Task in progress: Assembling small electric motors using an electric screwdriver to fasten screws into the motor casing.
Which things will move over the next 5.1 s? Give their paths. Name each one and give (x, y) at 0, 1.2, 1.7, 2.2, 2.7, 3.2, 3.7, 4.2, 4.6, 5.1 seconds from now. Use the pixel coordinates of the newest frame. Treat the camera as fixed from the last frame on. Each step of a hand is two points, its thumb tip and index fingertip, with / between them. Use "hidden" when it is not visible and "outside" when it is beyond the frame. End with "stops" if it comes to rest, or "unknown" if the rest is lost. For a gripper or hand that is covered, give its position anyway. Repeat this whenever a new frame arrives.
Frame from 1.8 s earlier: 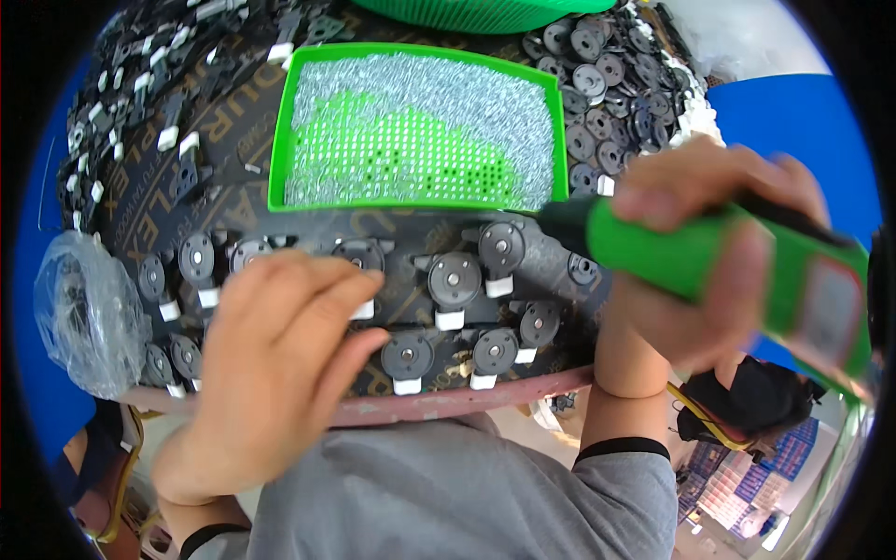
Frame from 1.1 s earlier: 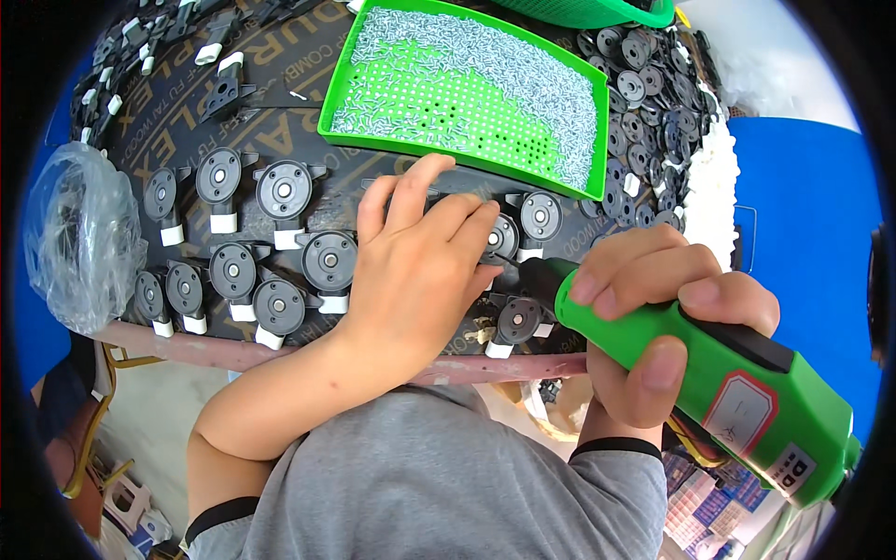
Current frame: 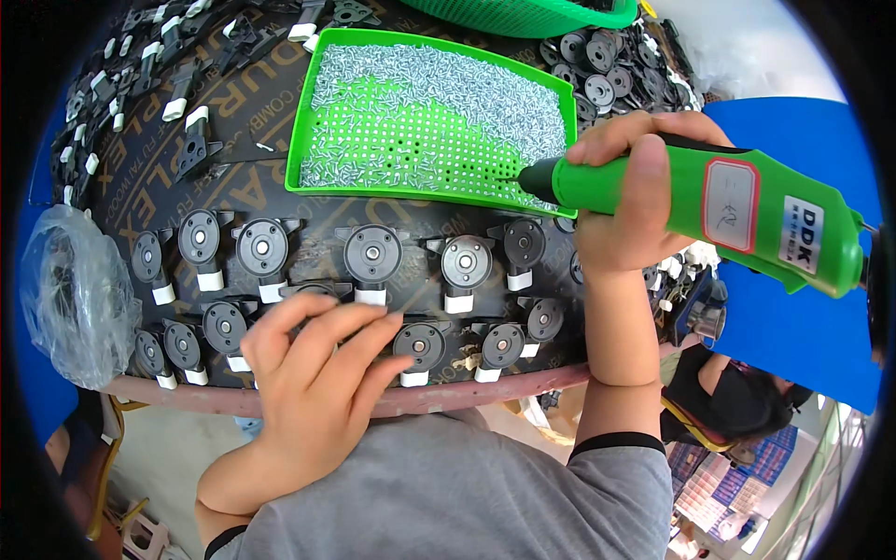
green electric screwdriver: (700, 199) (613, 485) (623, 460) (636, 448) (627, 473) (622, 474) (610, 466) (580, 474) (659, 383) (706, 239)
left hand: (397, 365)/(388, 321) (429, 363)/(436, 309) (426, 370)/(432, 310) (439, 353)/(450, 337) (445, 348)/(447, 332) (442, 346)/(439, 331) (442, 362)/(431, 317) (432, 363)/(427, 311) (448, 359)/(438, 300) (451, 352)/(428, 292)
right hand: (631, 136)/(659, 103) (563, 500)/(624, 425) (596, 518)/(653, 444) (662, 508)/(693, 440) (641, 552)/(710, 484) outside/(700, 486) (612, 542)/(682, 467) (539, 512)/(590, 433) (604, 421)/(640, 321) (700, 211)/(713, 149)

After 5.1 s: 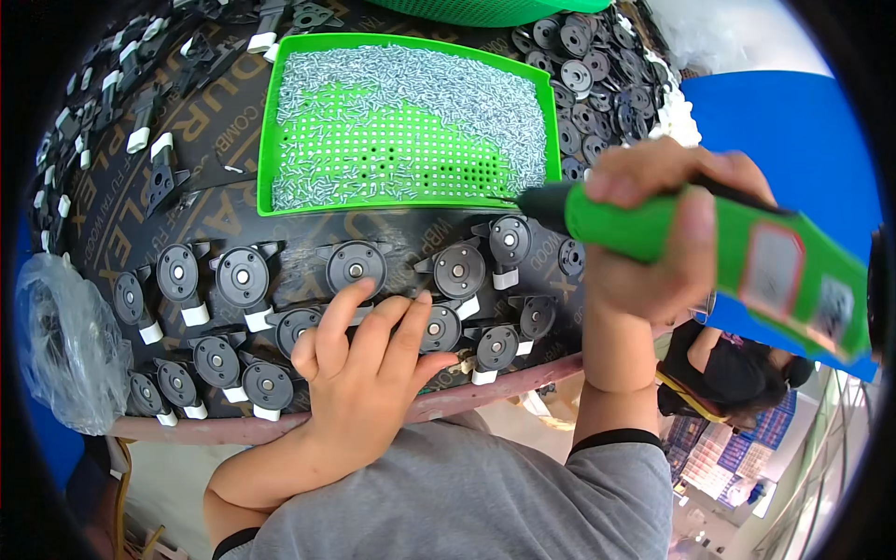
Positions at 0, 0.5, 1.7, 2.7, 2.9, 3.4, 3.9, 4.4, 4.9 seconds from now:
green electric screwdriver: (714, 245) (697, 225) (601, 476) (704, 234) (693, 216) (721, 417) (605, 488) (645, 496) (707, 212)
right hand: (709, 217)/(721, 149) (654, 174)/(678, 121) (573, 515)/(639, 433) (688, 194)/(699, 125) (649, 166)/(671, 112) (758, 475)/(802, 375) (570, 525)/(631, 461) (631, 539)/(695, 486) (664, 148)/(689, 125)

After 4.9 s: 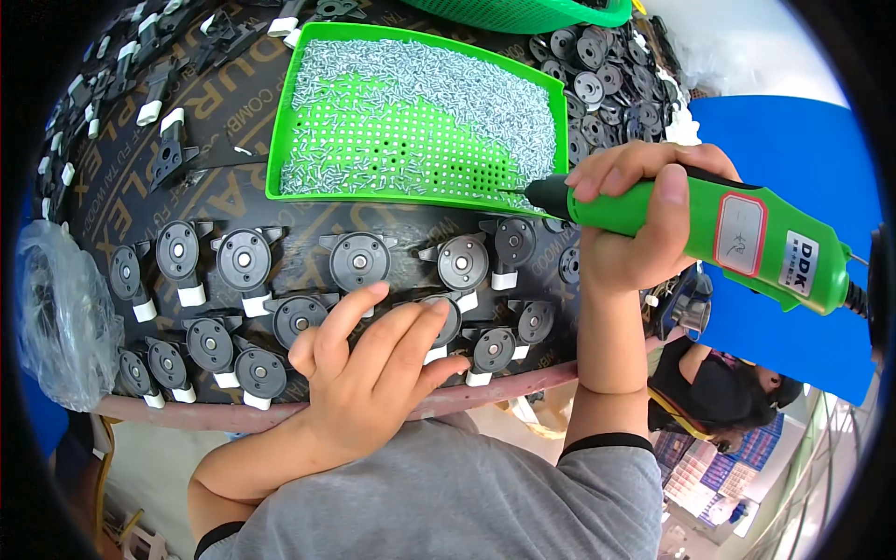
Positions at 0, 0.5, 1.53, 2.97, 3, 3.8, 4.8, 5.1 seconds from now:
green electric screwdriver: (704, 224) (734, 295) (664, 451) (689, 207) (690, 208) (714, 249) (661, 441) (655, 442)
left hand: (457, 359)/(431, 307) (455, 360)/(443, 308) (486, 371)/(495, 324) (484, 356)/(474, 307) (485, 356)/(474, 306) (476, 350)/(468, 302) (478, 348)/(477, 298) (477, 353)/(467, 302)
right hand: (666, 161)/(691, 140) (761, 283)/(776, 219) (635, 470)/(686, 418) (637, 151)/(657, 103) (637, 150)/(657, 102) (696, 212)/(721, 148) (606, 472)/(656, 408) (585, 469)/(640, 406)

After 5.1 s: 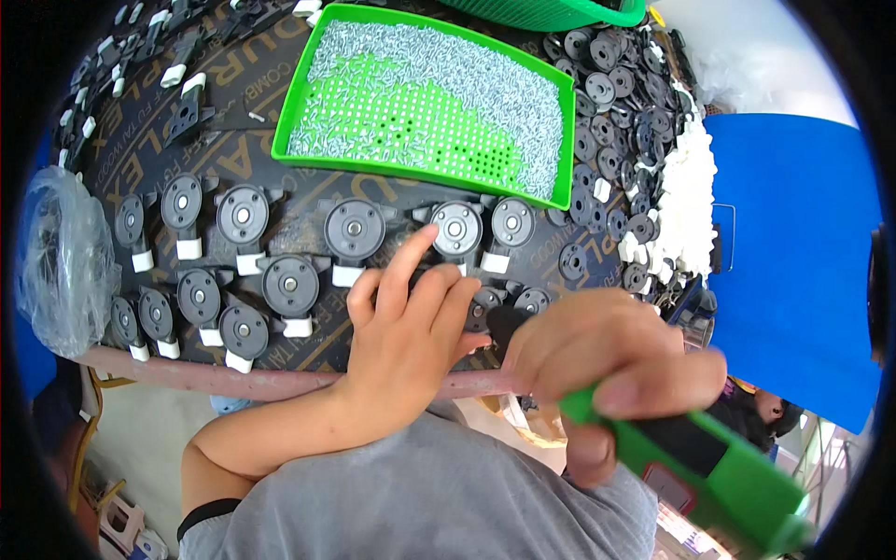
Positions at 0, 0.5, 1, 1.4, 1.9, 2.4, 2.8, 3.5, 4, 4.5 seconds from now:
green electric screwdriver: (651, 427) (686, 182) (706, 220) (648, 450) (650, 435) (718, 198) (677, 158) (714, 418) (701, 411) (705, 367)
left hand: (469, 340)/(462, 285) (474, 345)/(468, 288) (474, 346)/(470, 287) (469, 334)/(475, 280) (472, 335)/(470, 279) (489, 349)/(476, 281) (488, 355)/(492, 299) (518, 350)/(536, 285) (526, 325)/(538, 283) (524, 325)/(533, 279)
right hand: (569, 455)/(635, 382) (648, 135)/(664, 81) (746, 222)/(756, 139) (624, 489)/(697, 420) (600, 445)/(654, 394) (702, 161)/(707, 99) (623, 108)/(643, 63) (724, 426)/(755, 367) (693, 401)/(719, 348) (682, 340)/(703, 304)

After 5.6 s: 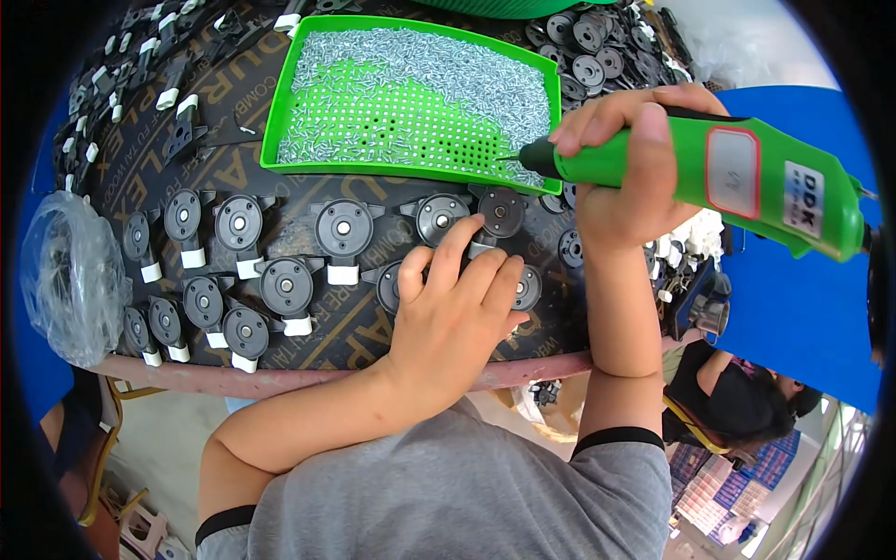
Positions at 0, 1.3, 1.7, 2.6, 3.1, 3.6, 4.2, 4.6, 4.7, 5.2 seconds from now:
green electric screwdriver: (697, 164) (756, 387) (685, 123) (756, 381) (691, 417) (688, 412) stops
left hand: (514, 320)/(516, 263) (517, 316)/(516, 265) (514, 320)/(514, 263) (516, 316)/(520, 263) (509, 314)/(515, 264) (507, 316)/(514, 264) (507, 315)/(510, 304) (509, 314)/(511, 306) (508, 313)/(511, 304) (505, 313)/(518, 290)
right hand: (663, 125)/(679, 83) (750, 371)/(776, 302) (605, 73)/(637, 38) (781, 378)/(808, 301) (670, 434)/(718, 354) (676, 416)/(712, 361) (671, 427)/(708, 367) (686, 448)/(725, 384) (682, 441)/(719, 377) (685, 441)/(716, 377)

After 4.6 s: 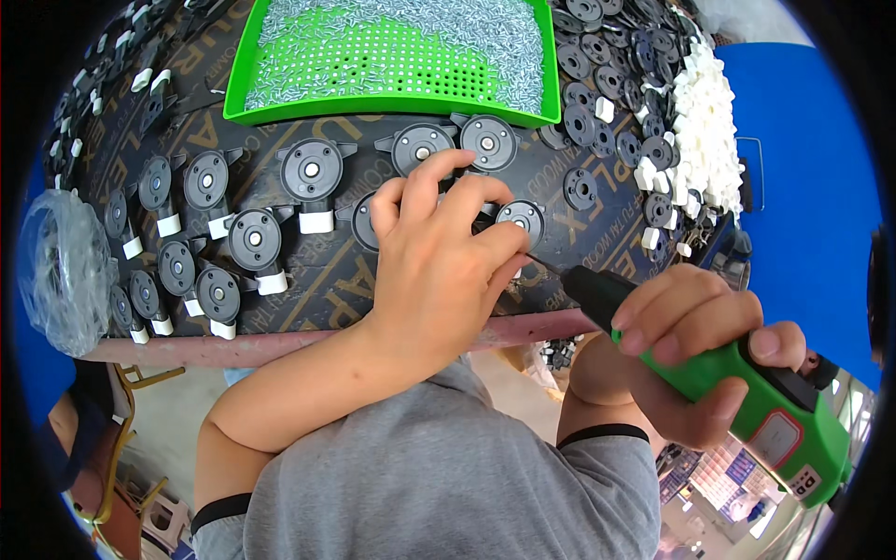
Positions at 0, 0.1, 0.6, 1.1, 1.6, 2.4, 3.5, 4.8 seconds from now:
green electric screwdriver: (728, 385) (727, 377) (722, 378) (719, 368) (737, 345) outside (325, 110) (666, 35)
left hand: (510, 263)/(510, 252) (508, 262)/(510, 250) (506, 262)/(517, 233) (507, 263)/(522, 203) (530, 268)/(531, 202) (363, 238)/(348, 167) (364, 233)/(353, 162) (368, 235)/(341, 164)
right hand: (722, 422)/(772, 337) (718, 412)/(765, 328) (722, 412)/(761, 327) (717, 386)/(753, 306) (736, 368)/(770, 258) outside (261, 245)/outside outside

